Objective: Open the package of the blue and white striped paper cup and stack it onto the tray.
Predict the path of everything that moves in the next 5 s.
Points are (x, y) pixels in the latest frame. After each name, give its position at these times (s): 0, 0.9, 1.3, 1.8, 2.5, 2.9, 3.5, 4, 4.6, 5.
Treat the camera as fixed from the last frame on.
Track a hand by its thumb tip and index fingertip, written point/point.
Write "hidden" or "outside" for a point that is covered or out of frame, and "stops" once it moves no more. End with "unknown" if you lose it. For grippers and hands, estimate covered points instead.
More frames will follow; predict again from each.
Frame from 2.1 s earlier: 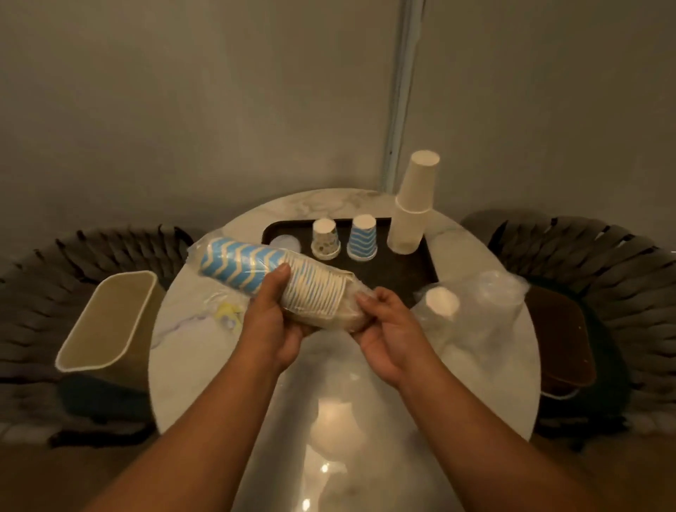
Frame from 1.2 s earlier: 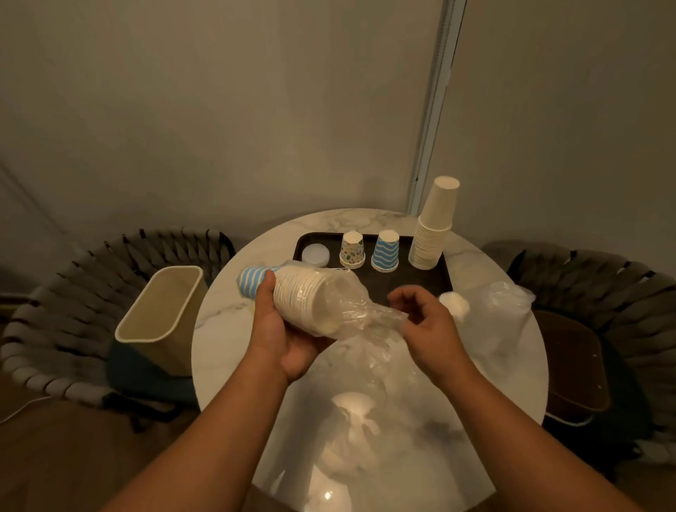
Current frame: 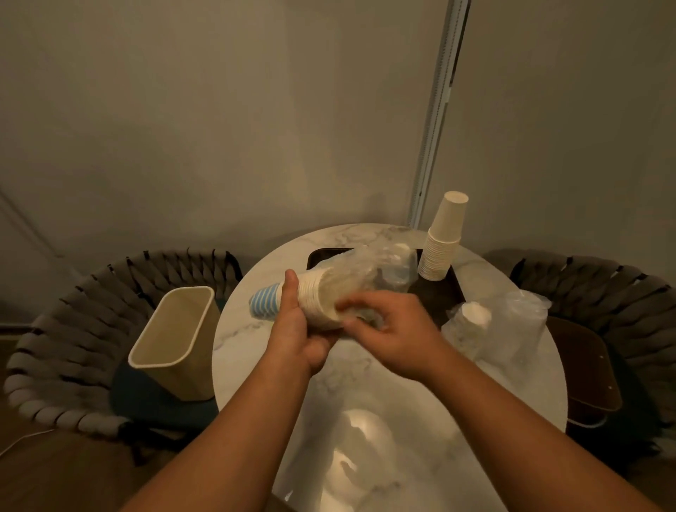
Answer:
stack of blue and white striped paper cups: (301, 298) (289, 281) (287, 280) (364, 293) (388, 317) (411, 374) (456, 396) (455, 383) stops
clear plastic cup sleeve: (338, 285) (345, 287) (338, 293) (366, 296) (383, 307) (417, 370) (476, 383) (487, 358) (434, 239) (315, 358)
left hand: (299, 267)/(330, 283) (307, 255)/(316, 263) (317, 268)/(308, 270) (321, 264)/(294, 244) (339, 232)/(329, 233) (415, 335)/(405, 321) (497, 333)/(487, 326) (509, 293)/(503, 288) (416, 176)/(413, 179) (276, 302)/(270, 323)
right hand: (338, 323)/(333, 303) (397, 305)/(394, 296) (417, 295)/(397, 295) (424, 278)/(368, 276) (433, 326)/(394, 311) (431, 380)/(417, 375) (478, 409)/(468, 391) (510, 422)/(500, 416) (430, 277)/(428, 279) (359, 393)/(365, 402)

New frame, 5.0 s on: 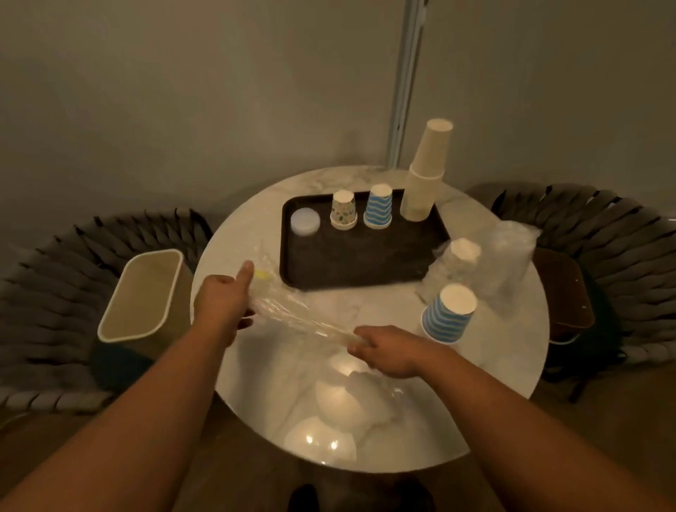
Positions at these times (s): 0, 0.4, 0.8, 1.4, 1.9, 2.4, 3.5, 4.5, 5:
stack of blue and white striped paper cups: (446, 318) (446, 318) (446, 318) (446, 318) (446, 318) (446, 318) (441, 327) (388, 177) (434, 159)
clear plastic cup sleeve: (299, 315) (318, 364) (322, 370) (320, 359) (257, 276) (257, 280) (291, 295) stops
blue and white striped paper cup: hidden hidden hidden hidden hidden hidden hidden (377, 148) (404, 121)
left hand: (249, 260)/(247, 283) (327, 388)/(336, 370) (275, 385)/(283, 366) (269, 337)/(271, 332) (237, 241)/(218, 227) (269, 297)/(269, 266) (457, 354)/(430, 298) (395, 137)/(374, 128) (418, 95)/(398, 114)
right hand: (349, 344)/(356, 351) (352, 398)/(359, 361) (372, 398)/(379, 384) (388, 415)/(370, 370) (297, 320)/(290, 291) (270, 327)/(289, 298) (462, 415)/(451, 397) (364, 192)/(379, 167) (422, 173)/(435, 156)

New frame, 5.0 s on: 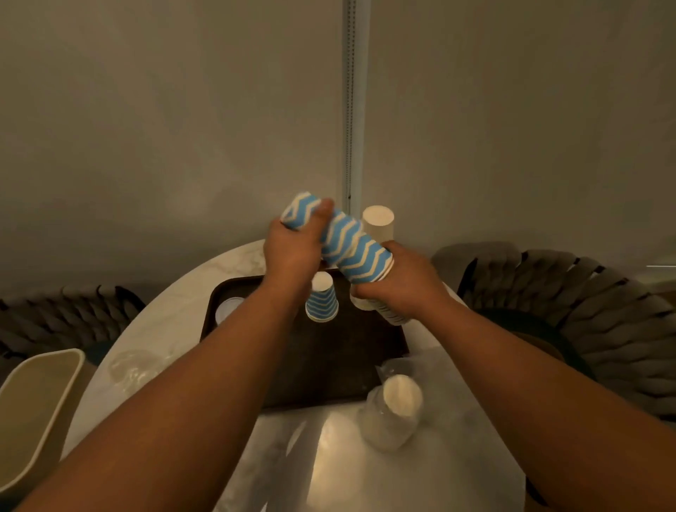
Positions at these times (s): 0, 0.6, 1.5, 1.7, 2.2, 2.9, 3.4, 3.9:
stack of blue and white striped paper cups: (367, 264) (393, 264) (356, 267) (358, 268) (382, 262) (370, 273) (355, 277) (378, 274)
blue and white striped paper cup: (320, 225) (326, 289) (326, 290) (326, 290) hidden hidden hidden hidden
blue and white striped paper cup: hidden (389, 244) (345, 247) (338, 240) (328, 271) (325, 290) (325, 290) hidden
blue and white striped paper cup: hidden hidden hidden hidden (375, 244) (360, 252) (339, 253) (325, 265)
left hand: (331, 199)/(318, 211) (336, 283)/(321, 260) (330, 215)/(322, 216) (322, 198)/(312, 207) (336, 265)/(322, 241) (350, 213)/(348, 206) (332, 214)/(322, 224) (334, 253)/(321, 229)
right hand: (347, 288)/(368, 259) (378, 280)/(394, 256) (337, 290)/(349, 265) (340, 288)/(359, 260) (366, 278)/(381, 261) (357, 290)/(358, 276) (338, 298)/(354, 273) (363, 287)/(379, 272)

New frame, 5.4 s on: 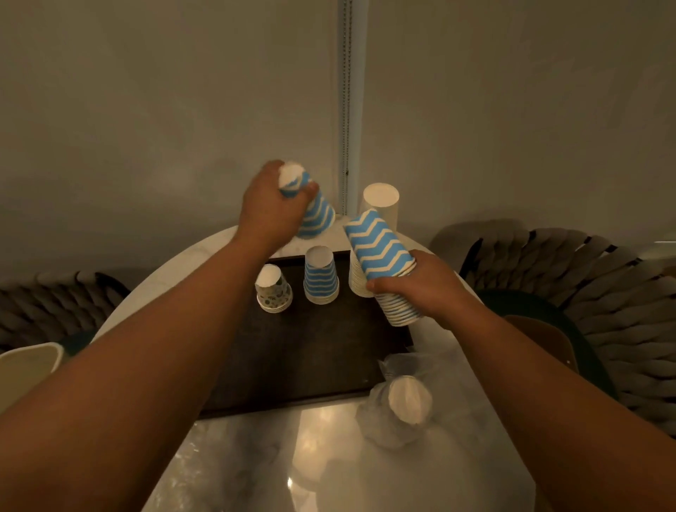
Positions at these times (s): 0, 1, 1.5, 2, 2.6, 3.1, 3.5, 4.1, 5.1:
stack of blue and white striped paper cups: (383, 266) (368, 269) (365, 275) (386, 266) (374, 272) (360, 268) (378, 265) (381, 267) (359, 272)
blue and white striped paper cup: (306, 201) (321, 278) (321, 278) hidden hidden hidden hidden hidden hidden
blue and white striped paper cup: (377, 245) (354, 239) (322, 209) (322, 264) (325, 284) (325, 284) hidden hidden hidden
blue and white striped paper cup: hidden hidden hidden (379, 246) (363, 246) (347, 244) (315, 222) (328, 272) hidden
blue and white striped paper cup: hidden hidden hidden hidden hidden hidden (373, 248) (374, 246) (347, 254)
left hand: (313, 182)/(290, 172) (356, 215)/(356, 212) (321, 173)/(310, 187) (333, 258)/(317, 223) (357, 223)/(355, 219) (344, 223)/(335, 228) (325, 219)/(305, 190) (336, 230)/(309, 207) (343, 222)/(342, 235)
right hand: (363, 284)/(380, 267) (360, 283)/(353, 273) (344, 296)/(360, 272) (369, 285)/(383, 267) (361, 291)/(362, 275) (343, 291)/(360, 268) (364, 285)/(388, 271) (367, 285)/(376, 271) (338, 297)/(365, 268)

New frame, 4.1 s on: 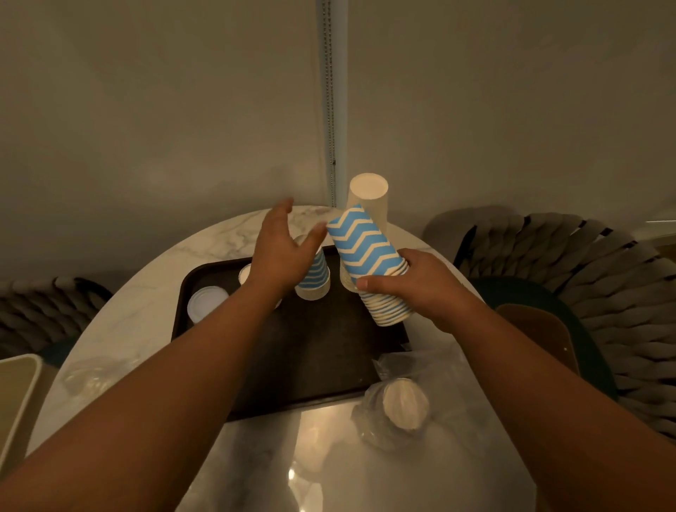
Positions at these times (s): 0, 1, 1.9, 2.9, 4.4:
stack of blue and white striped paper cups: (371, 264) (348, 269) (378, 257) (356, 269) (351, 260)
blue and white striped paper cup: (362, 242) (334, 251) (313, 261) (309, 266) hidden
blue and white striped paper cup: hidden hidden (374, 244) (279, 202) (306, 265)
blue and white striped paper cup: hidden hidden hidden (351, 258) (289, 199)
left hand: (322, 225)/(293, 201) (328, 217)/(328, 231) (332, 258)/(305, 234) (279, 166)/(254, 175) (291, 159)/(267, 164)
right hand: (355, 285)/(366, 268) (325, 298)/(354, 264) (365, 283)/(392, 262) (343, 301)/(371, 275) (335, 293)/(361, 267)

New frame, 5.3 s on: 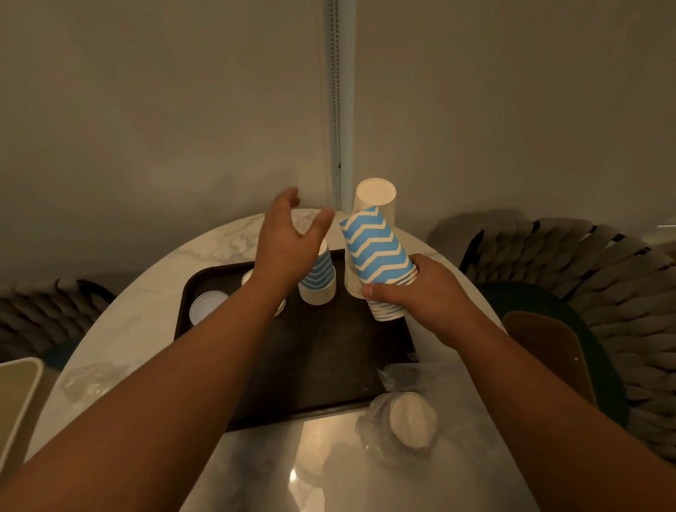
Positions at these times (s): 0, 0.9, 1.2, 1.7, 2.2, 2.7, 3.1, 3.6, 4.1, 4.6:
stack of blue and white striped paper cups: (378, 260) (371, 259) (382, 256) (381, 259) (351, 238) (351, 240) (384, 235) (393, 235) (377, 244) (355, 256)
blue and white striped paper cup: (375, 246) (288, 191) (308, 236) (318, 264) hidden hidden hidden hidden hidden hidden
blue and white striped paper cup: hidden (367, 252) (379, 246) (377, 247) (329, 229) (327, 234) (276, 196) (315, 251) (313, 273) (313, 273)
left hand: (330, 211)/(299, 191) (289, 153)/(265, 165) (327, 228)/(300, 206) (330, 204)/(298, 187) (331, 214)/(313, 206) (325, 207)/(318, 213) (290, 183)/(253, 172) (328, 255)/(303, 222) (297, 173)/(304, 173) (326, 195)/(323, 220)
right hand: (360, 290)/(379, 269) (355, 294)/(388, 265) (366, 287)/(394, 261) (365, 293)/(382, 268) (368, 233)/(364, 240) (363, 242)/(378, 220) (396, 236)/(412, 219) (405, 234)/(420, 222) (401, 245)/(404, 231) (362, 263)/(384, 234)

